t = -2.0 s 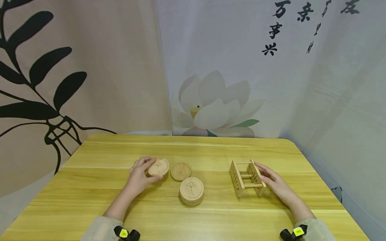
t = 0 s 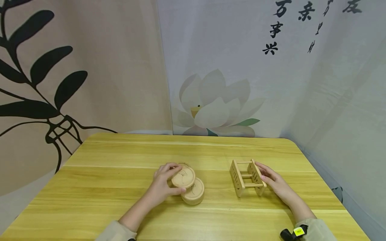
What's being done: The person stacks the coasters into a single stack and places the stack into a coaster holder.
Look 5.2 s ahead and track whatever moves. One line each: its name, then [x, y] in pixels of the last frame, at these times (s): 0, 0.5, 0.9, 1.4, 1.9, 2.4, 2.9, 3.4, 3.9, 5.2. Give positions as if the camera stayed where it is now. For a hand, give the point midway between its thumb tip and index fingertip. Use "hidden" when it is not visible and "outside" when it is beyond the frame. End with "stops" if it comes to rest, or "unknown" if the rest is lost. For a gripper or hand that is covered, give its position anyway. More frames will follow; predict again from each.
light round wooden coaster: [183, 177] [187, 182] [189, 183] [191, 185] stops
left hand: [181, 178] [184, 181] [186, 183] [188, 185] [189, 187] [188, 186] [182, 177] [175, 170] [173, 167] [178, 170]

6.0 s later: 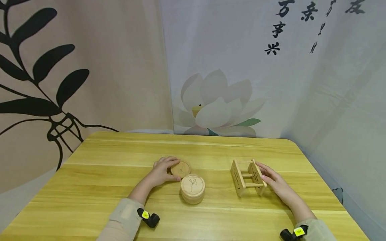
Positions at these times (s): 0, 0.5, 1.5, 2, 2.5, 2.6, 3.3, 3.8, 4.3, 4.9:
darker round wooden coaster: [180, 169] [179, 167] [181, 160] [183, 161] [187, 166] [188, 167] [190, 175] [192, 179] [193, 182] [192, 183]
left hand: [177, 169] [176, 166] [177, 160] [179, 161] [184, 166] [184, 167] [187, 175] [189, 179] [189, 182] [189, 184]

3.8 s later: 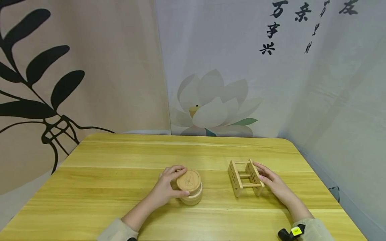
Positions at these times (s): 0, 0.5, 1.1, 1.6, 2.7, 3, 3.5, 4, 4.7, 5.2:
left hand: [185, 180] [186, 183] [186, 185] [185, 184] [178, 180] [179, 183] [179, 186] [181, 186] [183, 184] [185, 182]

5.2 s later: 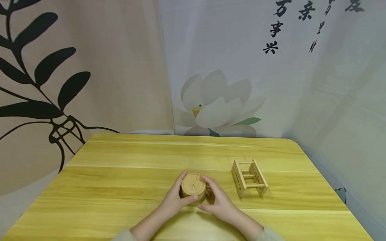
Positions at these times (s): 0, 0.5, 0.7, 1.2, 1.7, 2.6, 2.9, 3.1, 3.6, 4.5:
darker round wooden coaster: [194, 184] [193, 184] [193, 184] [193, 184] [193, 184] [195, 183] [195, 183] [196, 183] [198, 183] [203, 184]
stack of wooden coasters: [194, 189] [193, 189] [193, 189] [194, 189] [193, 189] [195, 188] [196, 188] [196, 188] [198, 188] [204, 189]
left hand: [188, 182] [189, 182] [189, 182] [190, 182] [190, 182] [192, 182] [192, 182] [192, 182] [194, 182] [200, 183]
right hand: [196, 189] [194, 190] [194, 189] [193, 190] [193, 190] [194, 190] [194, 190] [195, 189] [197, 191] [202, 193]

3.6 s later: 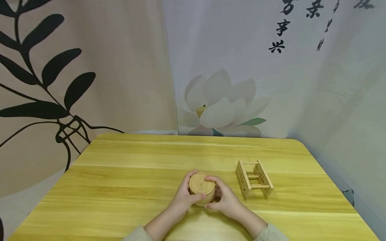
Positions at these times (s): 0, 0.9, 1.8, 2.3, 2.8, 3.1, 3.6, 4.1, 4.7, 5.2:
darker round wooden coaster: [202, 183] [207, 184] [208, 177] [212, 172] [216, 171] [217, 171] [218, 171] [221, 174] [226, 175] [233, 173]
stack of wooden coasters: [203, 188] [209, 189] [212, 184] [217, 178] [221, 177] [222, 177] [226, 177] [228, 179] [235, 179] [241, 175]
left hand: [198, 182] [204, 183] [204, 176] [208, 170] [212, 169] [213, 169] [216, 170] [218, 172] [227, 175] [235, 172]
right hand: [201, 191] [207, 193] [213, 184] [218, 179] [222, 177] [222, 179] [224, 178] [225, 180] [232, 179] [240, 176]

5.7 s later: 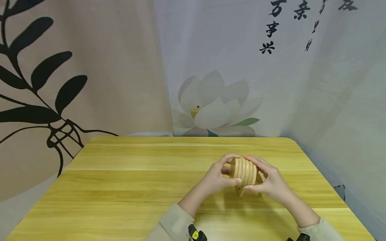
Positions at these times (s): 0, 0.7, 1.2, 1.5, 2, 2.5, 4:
darker round wooden coaster: [235, 169] [240, 165] [243, 162] [243, 162] [244, 163] [244, 165] [242, 170]
stack of wooden coasters: [244, 172] [249, 167] [251, 164] [252, 164] [253, 165] [253, 167] [250, 172]
left hand: [237, 168] [243, 163] [246, 160] [246, 160] [248, 162] [248, 163] [247, 168]
right hand: [241, 171] [245, 165] [249, 162] [250, 162] [251, 163] [251, 164] [249, 170]

